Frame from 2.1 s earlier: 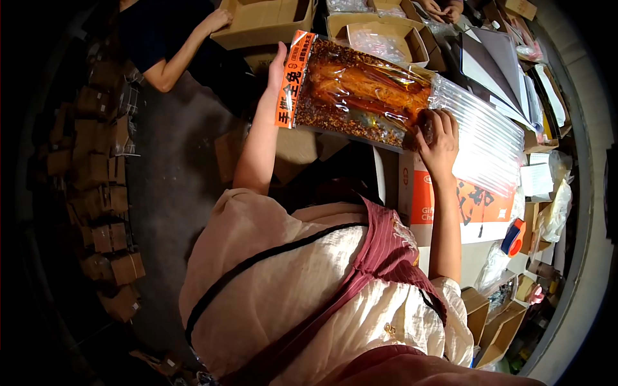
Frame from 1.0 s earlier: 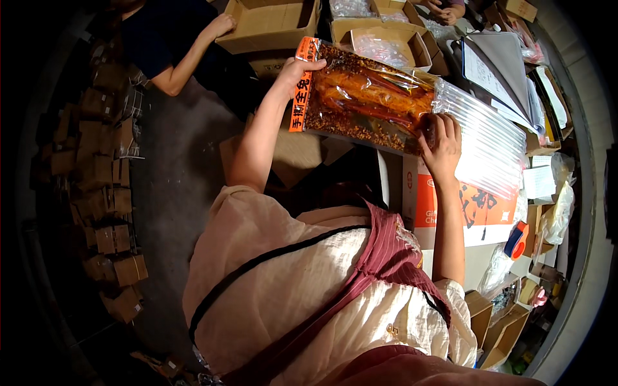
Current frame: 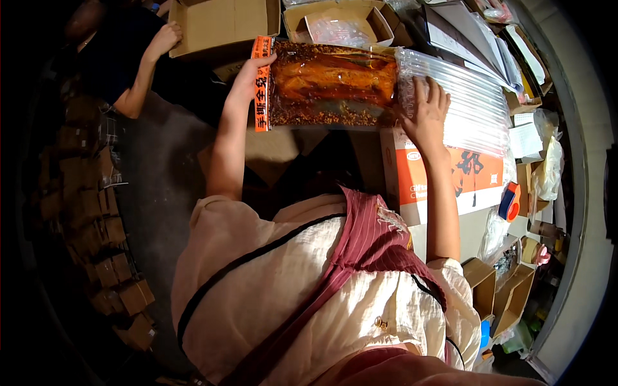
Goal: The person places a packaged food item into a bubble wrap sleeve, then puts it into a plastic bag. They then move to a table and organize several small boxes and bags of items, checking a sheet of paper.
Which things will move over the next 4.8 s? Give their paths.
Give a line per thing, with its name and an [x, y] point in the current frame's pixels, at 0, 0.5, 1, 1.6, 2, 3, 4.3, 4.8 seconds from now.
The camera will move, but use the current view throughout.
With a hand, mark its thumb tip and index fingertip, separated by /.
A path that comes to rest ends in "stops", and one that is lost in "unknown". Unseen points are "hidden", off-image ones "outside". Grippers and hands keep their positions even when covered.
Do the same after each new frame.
vacuum-packed roast meat with orange label: [328, 85] [328, 87] [321, 89] [334, 98] [337, 113] [344, 149] [401, 135] [405, 139]
clear inflatable air-column sleeve: [456, 101] [454, 103] [456, 97] [466, 112] [463, 112] [474, 157] [495, 170] [492, 174]
left hand: [273, 54]/[274, 57] [259, 54]/[271, 54] [254, 57]/[264, 56] [272, 64]/[292, 61] [279, 108]/[303, 86] [267, 162]/[314, 122] [377, 126]/[378, 97] [377, 127]/[377, 103]
right hand: [396, 108]/[413, 77] [404, 111]/[422, 94] [411, 103]/[415, 95] [423, 109]/[419, 99] [422, 120]/[418, 115] [427, 104]/[446, 102] [476, 116]/[476, 131] [533, 196]/[531, 191]

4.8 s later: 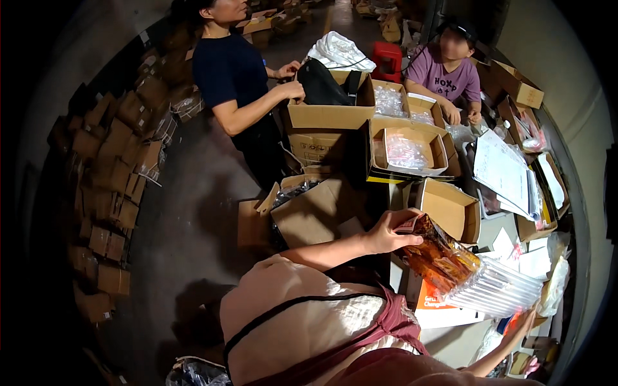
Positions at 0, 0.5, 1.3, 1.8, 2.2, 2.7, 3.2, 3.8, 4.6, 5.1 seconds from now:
vacuum-packed roast meat with orange label: [439, 255] [429, 236] [440, 239] [465, 267] [469, 262] [494, 308] [486, 324] [478, 283] [483, 278] [465, 280]
clear inflatable air-column sleeve: [497, 289] [484, 301] [486, 309] [519, 325] [516, 317] [537, 326] [537, 343] [539, 317] [510, 300] [491, 285]
left hand: [422, 241]/[427, 223] [415, 216]/[420, 194] [424, 219]/[432, 192] [459, 247]/[465, 224] [463, 241]/[469, 224] [454, 320]/[487, 279] [438, 319]/[454, 301] [445, 285]/[462, 270] [475, 282]/[493, 260] [454, 284]/[468, 265]
right hand: [531, 315]/[531, 312] [515, 345]/[515, 341] [503, 362]/[505, 357] [495, 357]/[502, 338] [490, 351]/[496, 332] [497, 353]/[503, 331] [499, 371]/[513, 346] [509, 352]/[514, 336] [480, 323]/[480, 298] [471, 316]/[468, 296]

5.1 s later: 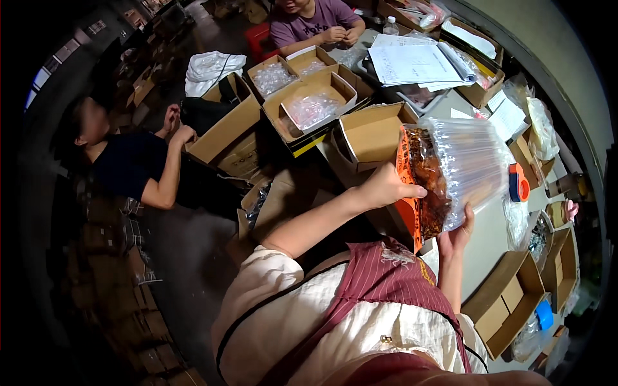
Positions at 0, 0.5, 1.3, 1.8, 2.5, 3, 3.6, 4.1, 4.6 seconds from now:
vacuum-packed roast meat with orange label: [432, 181] [411, 187] [417, 227] [327, 180] [275, 158] [410, 198] [372, 159] [375, 154] [384, 163]
clear inflatable air-column sleeve: [468, 166] [442, 172] [450, 173] [321, 100] [254, 85] [430, 142] [391, 125] [431, 134] [475, 106]
orange and white gift bag with black handles: [413, 226] [413, 226] [413, 226] [446, 194] [448, 188] [415, 236] [431, 191] [407, 187] [398, 182]
small clear packet with red contents: hidden hidden hidden hidden [428, 174] [428, 174] [428, 174] [402, 188] [401, 178]
left hand: [423, 193]/[425, 166] [411, 171]/[396, 166] [418, 176]/[423, 181] [258, 118]/[276, 104] [199, 133]/[225, 121] [368, 101]/[382, 103] [401, 105]/[412, 74] [425, 124]/[447, 80] [417, 133]/[426, 102]
right hand: [470, 206]/[455, 189] [442, 201]/[433, 195] [471, 219]/[462, 213] [426, 165]/[420, 148] [472, 204]/[471, 197] [454, 212]/[457, 193] [450, 196]/[459, 188] [412, 196]/[403, 188] [394, 170]/[390, 167]

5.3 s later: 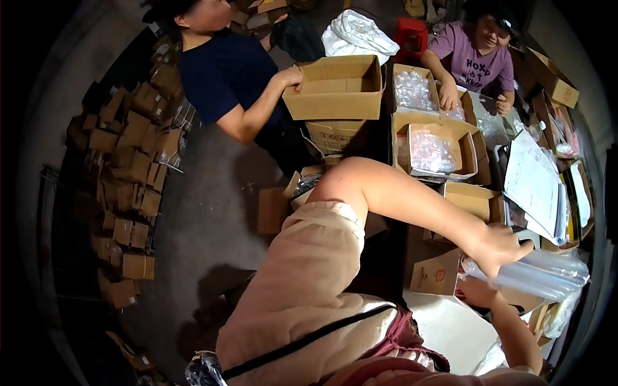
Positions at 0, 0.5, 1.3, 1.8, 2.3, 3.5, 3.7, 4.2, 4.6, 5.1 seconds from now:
clear inflatable air-column sleeve: [536, 274] [523, 298] [504, 297] [516, 297] stops
orange and white gift bag with black handles: [454, 275] [454, 281] [467, 295] [480, 285] [488, 274] [479, 271] [475, 277] [476, 275] [463, 300] [454, 306]
small clear packet with red contents: hidden hidden [475, 306] [523, 309] [518, 304] hidden hidden hidden hidden hidden
left hand: [488, 268]/[521, 243] [472, 284]/[512, 260] [462, 269]/[494, 264] [460, 295]/[463, 288] [456, 305]/[458, 296] [474, 339]/[482, 330] [495, 310]/[500, 302] [474, 255]/[481, 250] [468, 295]/[470, 285] [482, 345]/[499, 333]
right hand: [457, 297]/[461, 288] [492, 317]/[488, 303] [497, 323]/[497, 320] [521, 320]/[526, 315] [512, 319]/[518, 315] [494, 293]/[498, 293] [497, 292]/[497, 297] [496, 316]/[502, 307] [499, 332]/[503, 322] [515, 339]/[527, 314]

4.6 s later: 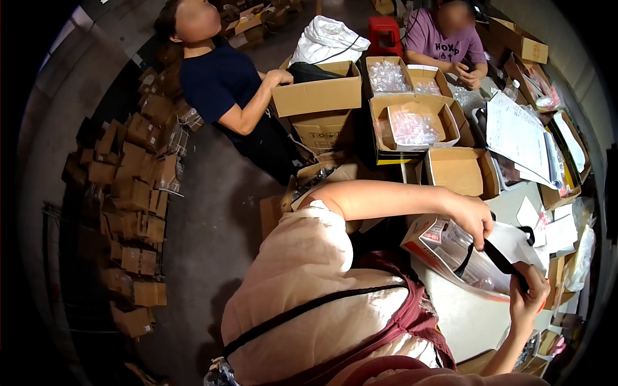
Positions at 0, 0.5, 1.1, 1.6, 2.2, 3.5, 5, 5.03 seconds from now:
orange and white gift bag with black handles: [473, 256] [465, 260] [470, 263] [484, 257] [479, 269] [491, 274] [493, 282] [491, 282]
left hand: [476, 250]/[477, 241] [502, 290]/[517, 276] [502, 256]/[512, 257] [518, 254]/[550, 244] [516, 257]/[549, 259] [446, 194]/[455, 185] [527, 270]/[541, 261] [528, 270]/[543, 259]
right hand: [518, 279]/[518, 268] [536, 280]/[540, 249] [521, 287]/[528, 268] [529, 291]/[551, 258] [519, 280]/[534, 254] [524, 310]/[527, 264] [531, 269]/[527, 232] [533, 263]/[527, 232]

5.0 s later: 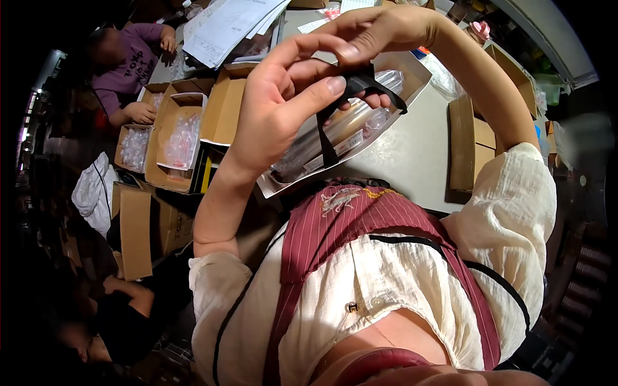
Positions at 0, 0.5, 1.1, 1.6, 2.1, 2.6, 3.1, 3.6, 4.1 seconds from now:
clear inflatable air-column sleeve: [333, 137] [333, 137] [343, 141] [380, 63] hidden hidden hidden hidden hidden
orange and white gift bag with black handles: [343, 130] [332, 141] [321, 143] [381, 54] [510, 30] [532, 31] [510, 48] [512, 37] [519, 42]
left hand: [341, 78]/[342, 45] [271, 70]/[276, 50] [278, 145]/[282, 139] [300, 146]/[301, 143] [344, 110]/[347, 105] [335, 115]/[338, 109] [327, 122]/[332, 115] [333, 116]/[336, 109] [345, 106]/[347, 100]
right hand: [343, 60]/[308, 53] [359, 73]/[333, 65] [468, 134]/[460, 109] outside unknown

